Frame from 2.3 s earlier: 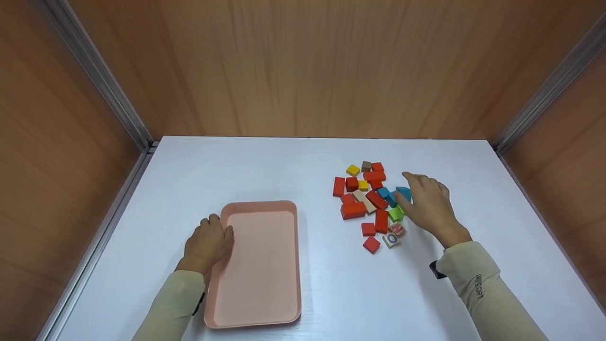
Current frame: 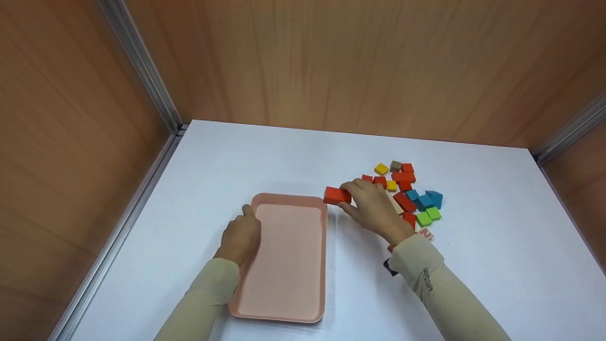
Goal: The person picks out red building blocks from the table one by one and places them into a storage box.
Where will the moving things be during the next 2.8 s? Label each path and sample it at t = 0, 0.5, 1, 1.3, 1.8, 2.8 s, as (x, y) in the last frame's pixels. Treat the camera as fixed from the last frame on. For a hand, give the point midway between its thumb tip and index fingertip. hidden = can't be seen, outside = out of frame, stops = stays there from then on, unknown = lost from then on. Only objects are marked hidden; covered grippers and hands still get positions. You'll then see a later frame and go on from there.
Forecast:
thick red rectangular block: (337, 196) (306, 203) (309, 217) stops
right hand: (335, 198) (304, 205) (305, 215) (305, 218) (312, 208) (385, 203)

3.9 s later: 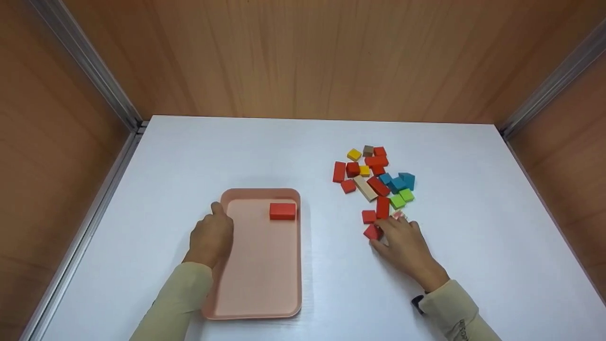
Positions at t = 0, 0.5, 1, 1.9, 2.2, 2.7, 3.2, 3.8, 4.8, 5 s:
small red square block: (372, 232) (361, 225) (319, 216) (282, 235) stops
right hand: (368, 234) (358, 227) (313, 217) (276, 236) (277, 239) (277, 238) (289, 223) (345, 213) (363, 220) (362, 220)

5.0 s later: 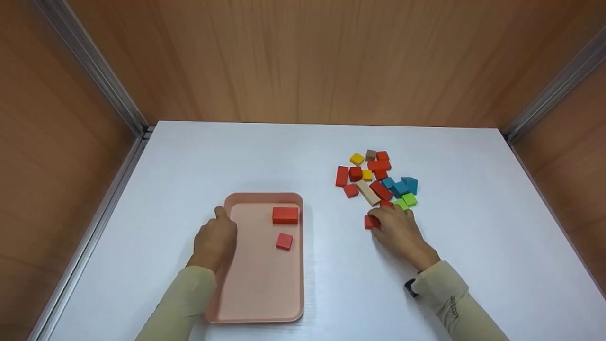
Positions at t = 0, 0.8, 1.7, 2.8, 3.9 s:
small red square block: (371, 222) (332, 225) (282, 258) (282, 268) (282, 268)
right hand: (364, 224) (325, 228) (275, 261) (274, 259) (350, 186)

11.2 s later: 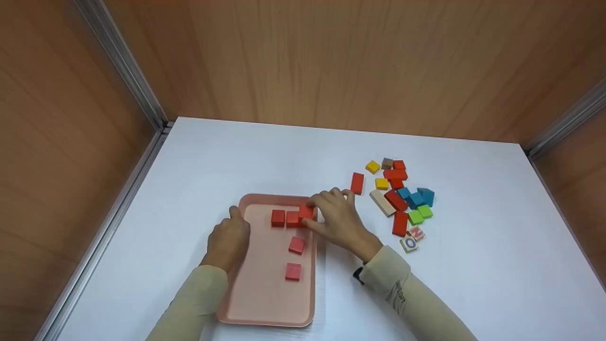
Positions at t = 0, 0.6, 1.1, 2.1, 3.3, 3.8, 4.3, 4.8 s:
small red square block: (306, 212) (277, 236) (278, 244) stops
long red rectangular block: (400, 224) (400, 224) (400, 224) (400, 224) (400, 224) (400, 224) (400, 221) (364, 229)
right hand: (300, 213) (272, 236) (272, 244) (310, 221) (395, 214) (392, 221) (390, 219) (355, 229)

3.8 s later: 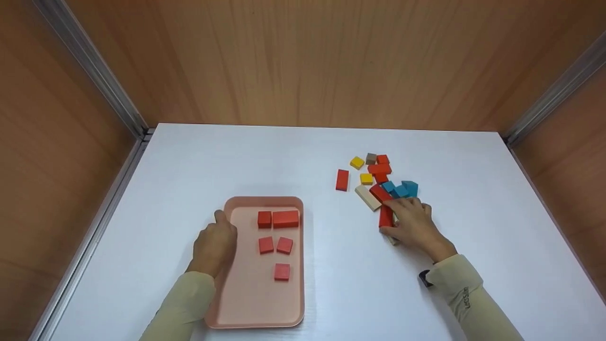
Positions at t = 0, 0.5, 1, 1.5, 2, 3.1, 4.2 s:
long red rectangular block: (385, 218) (385, 215) (350, 225) (305, 250) (279, 284) (274, 296) (274, 295)
right hand: (378, 215) (376, 213) (341, 226) (294, 252) (267, 287) (263, 296) (367, 197)

